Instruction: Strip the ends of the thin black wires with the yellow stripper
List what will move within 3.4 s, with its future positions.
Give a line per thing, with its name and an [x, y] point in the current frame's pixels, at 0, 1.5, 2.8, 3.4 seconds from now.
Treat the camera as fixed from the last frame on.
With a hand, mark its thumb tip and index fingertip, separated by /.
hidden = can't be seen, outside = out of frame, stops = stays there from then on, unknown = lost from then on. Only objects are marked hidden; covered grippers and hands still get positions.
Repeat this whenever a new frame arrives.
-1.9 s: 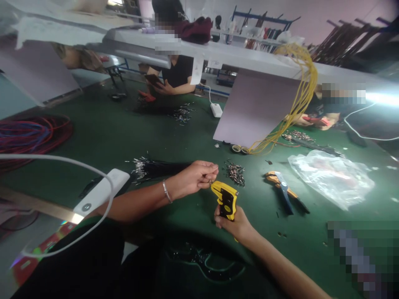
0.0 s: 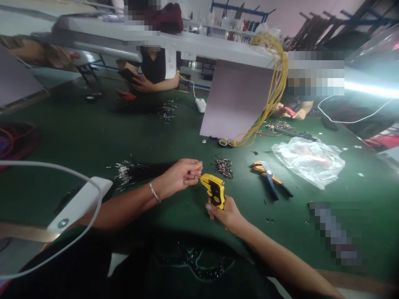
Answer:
yellow wire stripper: [215, 191] [217, 188] [222, 186] [222, 184]
right hand: [204, 206]/[210, 206] [209, 204]/[213, 205] [212, 205]/[211, 202] [213, 204]/[211, 198]

